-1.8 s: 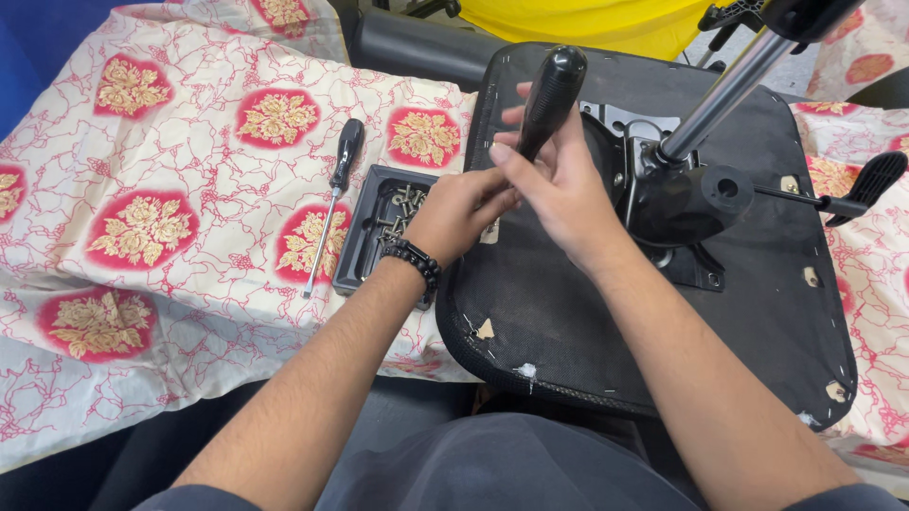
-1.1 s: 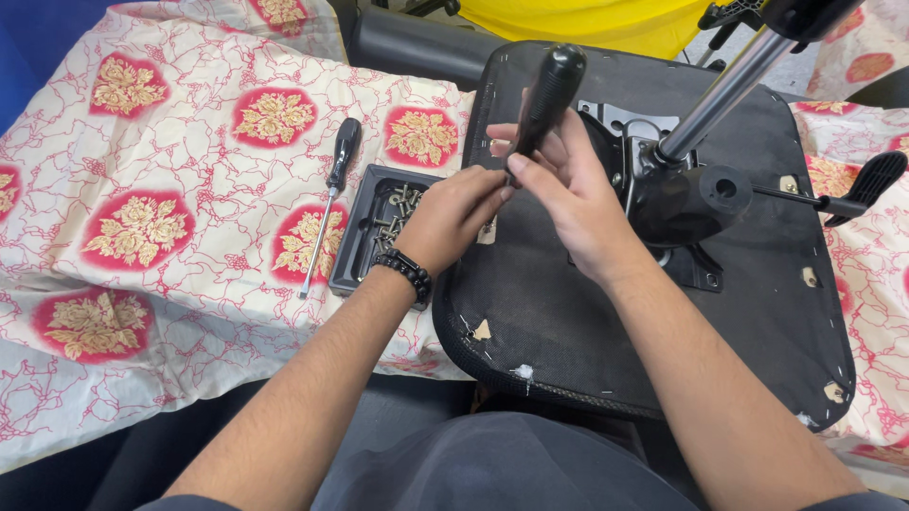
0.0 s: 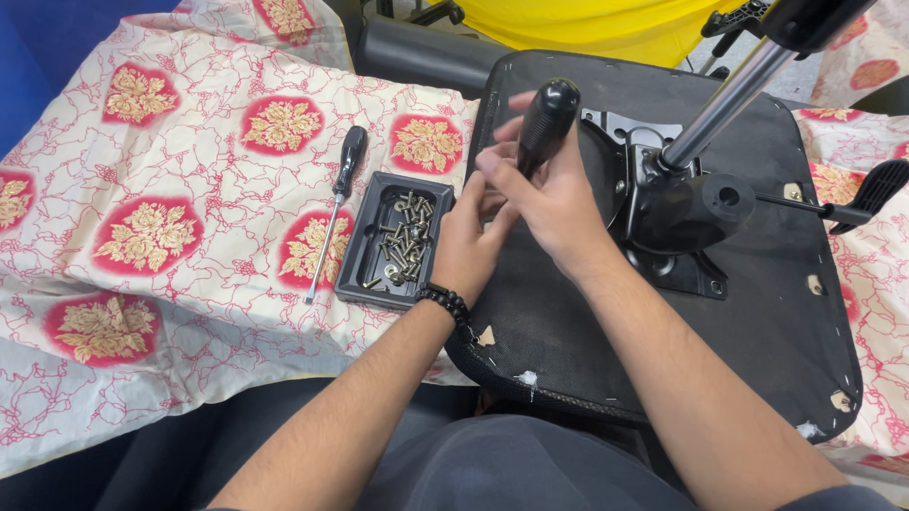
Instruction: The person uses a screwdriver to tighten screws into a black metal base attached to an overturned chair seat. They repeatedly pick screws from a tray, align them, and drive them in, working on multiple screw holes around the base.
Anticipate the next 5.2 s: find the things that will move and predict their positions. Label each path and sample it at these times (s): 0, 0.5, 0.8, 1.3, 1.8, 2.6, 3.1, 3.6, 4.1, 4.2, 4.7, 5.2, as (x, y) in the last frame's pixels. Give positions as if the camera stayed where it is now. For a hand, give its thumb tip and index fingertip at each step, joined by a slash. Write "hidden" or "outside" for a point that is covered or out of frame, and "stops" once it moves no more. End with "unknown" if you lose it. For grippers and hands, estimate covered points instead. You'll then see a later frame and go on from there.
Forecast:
short black-handled screwdriver: (535, 149) (528, 141) (541, 147) (516, 140) (524, 150) (535, 152) (518, 150) (536, 155) (532, 161) (530, 162) (497, 154) (521, 160)
left hand: (515, 199)/(509, 174) (502, 186)/(511, 163) (494, 174)/(508, 162) (482, 155)/(504, 145) (493, 154)/(525, 172) (533, 195)/(513, 159) (517, 187)/(502, 158) (513, 179)/(511, 164) (500, 206)/(504, 189) (510, 225)/(503, 207) (492, 236)/(487, 221) (499, 243)/(486, 220)
right hand: (486, 155)/(512, 107) (538, 127)/(541, 76) (506, 134)/(520, 105) (527, 127)/(536, 89) (557, 122)/(528, 92) (532, 109)/(534, 106) (505, 146)/(509, 126) (510, 147)/(518, 117) (491, 151)/(515, 121) (494, 151)/(511, 121) (479, 171)/(497, 125) (480, 154)/(483, 137)

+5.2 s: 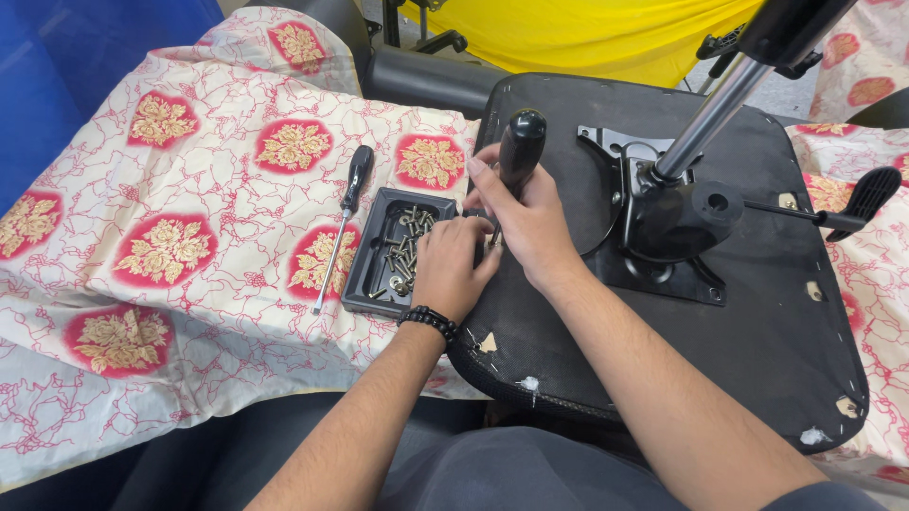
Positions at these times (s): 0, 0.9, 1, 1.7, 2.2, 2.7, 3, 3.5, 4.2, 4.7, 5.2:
short black-handled screwdriver: (514, 173) (497, 168) (504, 162) (540, 173) (519, 154) (507, 156) (520, 161) (536, 168) (522, 162) (520, 161) (533, 170)
left hand: (497, 254)/(485, 232) (492, 243)/(489, 233) (494, 243)/(488, 226) (498, 236)/(490, 230) (499, 228)/(490, 228) (496, 230)/(485, 229) (496, 235)/(486, 231) stops
right hand: (474, 168)/(478, 153) (487, 197)/(476, 170) (491, 195)/(482, 172) (493, 191)/(510, 159) (492, 180)/(498, 157) (494, 195)/(503, 159) (498, 195)/(508, 164) (498, 198)/(515, 170) (507, 194)/(501, 162) (505, 193)/(500, 159) (503, 192)/(509, 171)

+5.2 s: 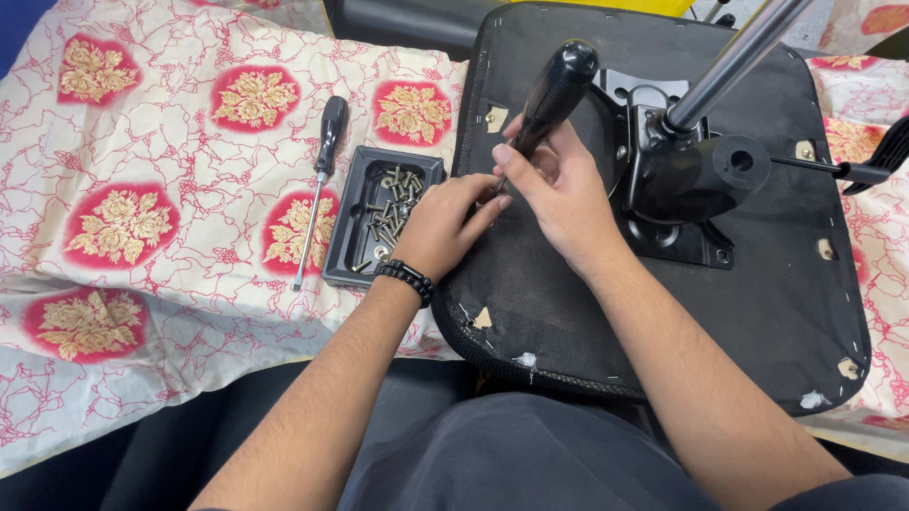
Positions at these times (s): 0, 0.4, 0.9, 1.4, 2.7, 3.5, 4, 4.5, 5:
short black-handled screwdriver: (534, 128) (502, 125) (511, 125) (519, 123) (526, 125) (532, 124) (527, 135) (536, 131) (538, 141)
left hand: (500, 204)/(495, 189) (494, 207)/(488, 190) (498, 203)/(481, 196) (494, 206)/(490, 199) (492, 219)/(476, 204) (489, 225)/(481, 196) (490, 219)/(478, 204) stops
right hand: (500, 154)/(507, 128) (497, 166)/(489, 134) (502, 159)/(491, 127) (505, 160)/(504, 124) (489, 147)/(501, 122) (492, 140)/(505, 125) (492, 160)/(505, 141) (506, 160)/(499, 131) (496, 159)/(500, 146)

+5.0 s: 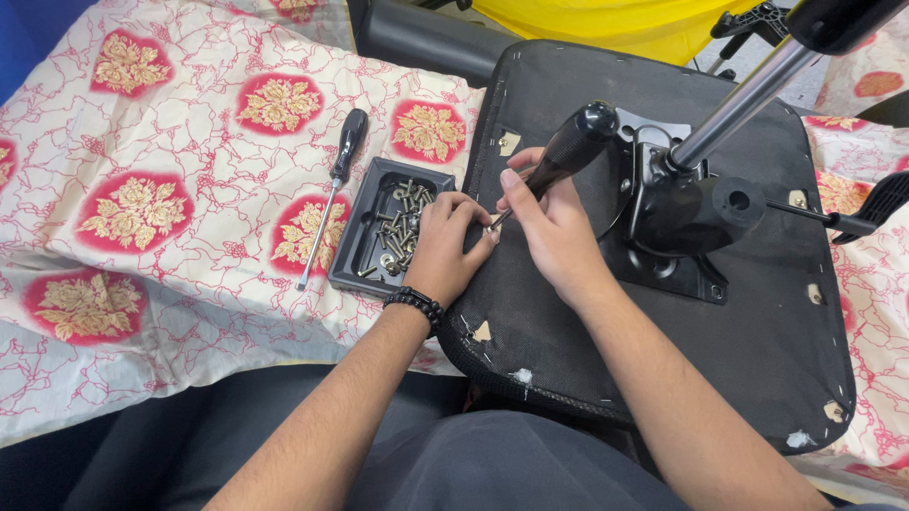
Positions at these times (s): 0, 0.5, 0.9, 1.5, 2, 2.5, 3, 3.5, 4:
short black-handled screwdriver: (548, 170) (537, 163) (621, 146) (589, 174) (586, 186) (594, 195) (572, 205) (560, 227) (541, 207)
small metal screw: hidden hidden hidden hidden hidden hidden (468, 278) (474, 319) hidden
left hand: (494, 239)/(483, 222) (488, 238)/(484, 220) (392, 203)/(395, 192) (390, 255)/(391, 244) (409, 257)/(403, 239) (402, 236)/(404, 234) (469, 287)/(469, 275) (472, 327)/(478, 310) (472, 344)/(492, 317)
right hand: (507, 182)/(512, 171) (487, 178)/(501, 186) (590, 139)/(582, 149) (581, 184)/(577, 186) (597, 179)/(571, 187) (603, 189)/(580, 200) (577, 202)/(558, 210) (570, 228)/(542, 232) (554, 212)/(525, 206)

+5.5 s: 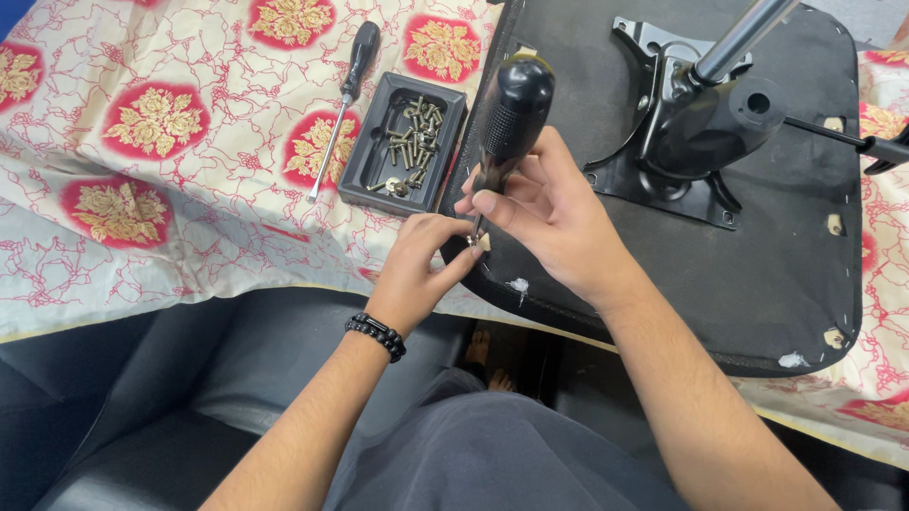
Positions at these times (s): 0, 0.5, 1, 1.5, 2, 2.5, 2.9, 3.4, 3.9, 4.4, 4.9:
short black-handled screwdriver: (497, 159) (558, 131) (543, 120) (567, 131) stops
long black-handled flathead screwdriver: (347, 101) (347, 101) (347, 101) (347, 101) (347, 101) (334, 99) (347, 82) (551, 145) (621, 101) (558, 112) (544, 100)
small metal screw: (473, 238) (472, 238) (466, 236) (465, 239) (462, 240) (457, 245) (456, 242) (454, 239) (452, 235) (452, 235) (461, 235)
left hand: (478, 253)/(472, 230) (469, 246)/(476, 229) (470, 249)/(477, 224) (459, 244)/(470, 226) (353, 172)/(354, 146) (333, 132)/(318, 130) (347, 134)/(356, 143) (460, 226)/(470, 220) (457, 243)/(452, 226) (459, 245)/(458, 219) (463, 246)/(456, 219)
right hand: (484, 203)/(492, 145) (522, 139)/(528, 132) (530, 129)/(552, 124) (483, 214)/(483, 201) (458, 252)/(466, 238) (457, 258)/(454, 245) (448, 236)/(478, 237) (527, 138)/(515, 141) (577, 103)/(567, 105) (531, 117)/(534, 104) (514, 135)/(511, 113)

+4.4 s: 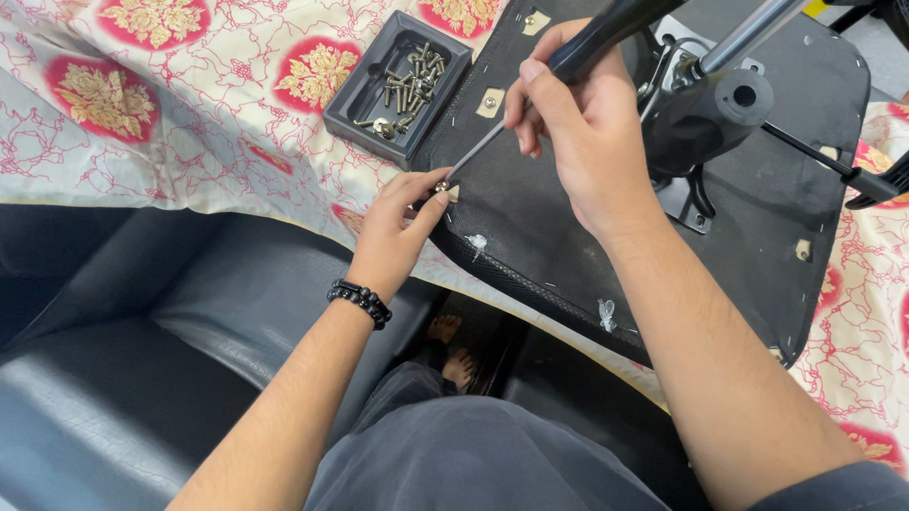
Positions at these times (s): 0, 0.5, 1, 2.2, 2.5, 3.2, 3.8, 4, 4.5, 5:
long black-handled flathead screwdriver: (561, 68) (552, 50) (516, 53) (456, 29) (487, 32) (504, 15) (509, 43) (510, 38) (486, 46) (477, 49)
small metal screw: (440, 187) (449, 189) (453, 200) stops
left hand: (444, 197)/(450, 174) (448, 200)/(448, 173) (454, 207)/(450, 195) (456, 215)/(450, 194) stops
right hand: (534, 68)/(540, 58) (515, 84)/(516, 60) (482, 103)/(478, 79) (463, 81)/(435, 53) (469, 92)/(481, 31) (519, 51)/outside (527, 82)/(500, 16) (498, 88)/(499, 45) (505, 78)/(481, 35) (511, 69)/(474, 28)

